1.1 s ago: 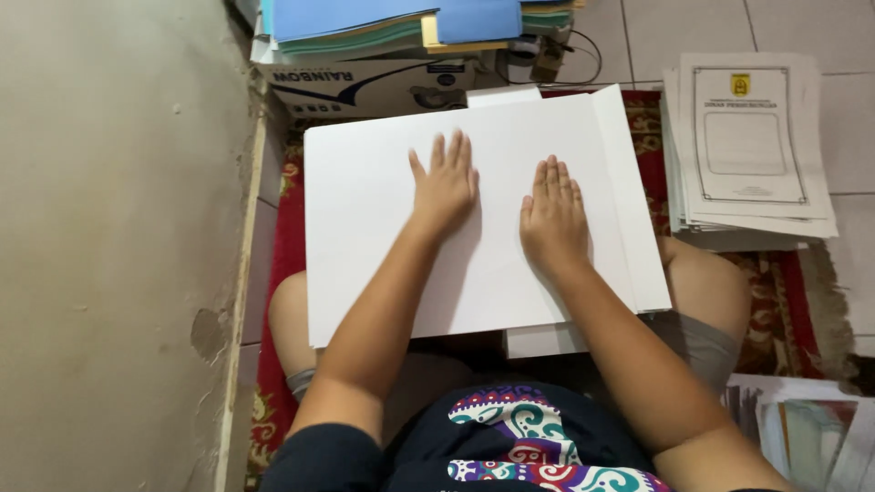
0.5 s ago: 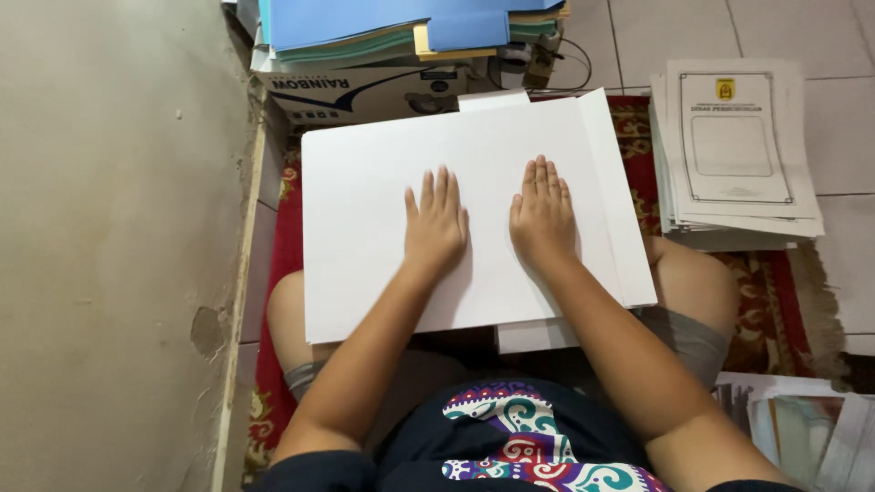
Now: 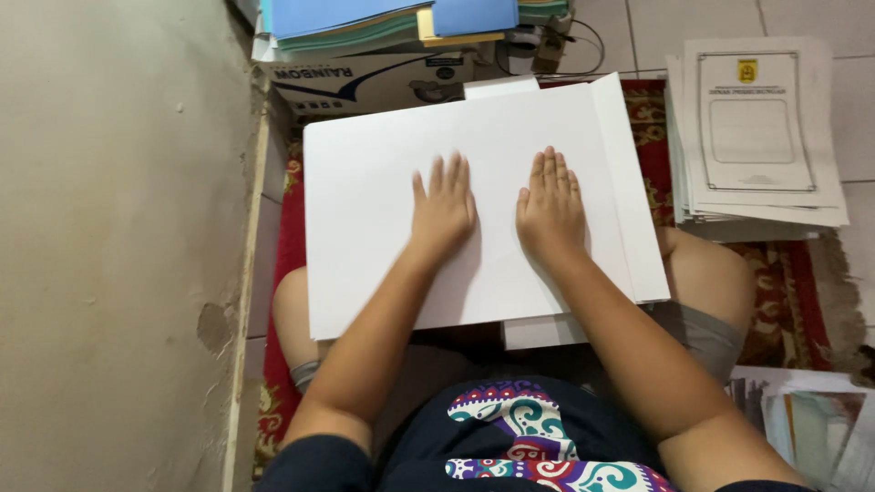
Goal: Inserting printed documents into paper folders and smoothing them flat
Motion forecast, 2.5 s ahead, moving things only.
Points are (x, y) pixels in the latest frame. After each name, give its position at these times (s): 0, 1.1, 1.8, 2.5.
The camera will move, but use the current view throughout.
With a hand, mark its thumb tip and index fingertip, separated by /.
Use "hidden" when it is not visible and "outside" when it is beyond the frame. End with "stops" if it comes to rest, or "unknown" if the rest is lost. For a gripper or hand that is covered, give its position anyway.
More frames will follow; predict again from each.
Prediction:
left hand: (467, 195)/(465, 163) (471, 189)/(462, 157) (468, 186)/(458, 152) (472, 179)/(457, 145)
right hand: (524, 192)/(539, 159) (559, 227)/(587, 193) (549, 111)/(570, 80) (572, 259)/(599, 218)

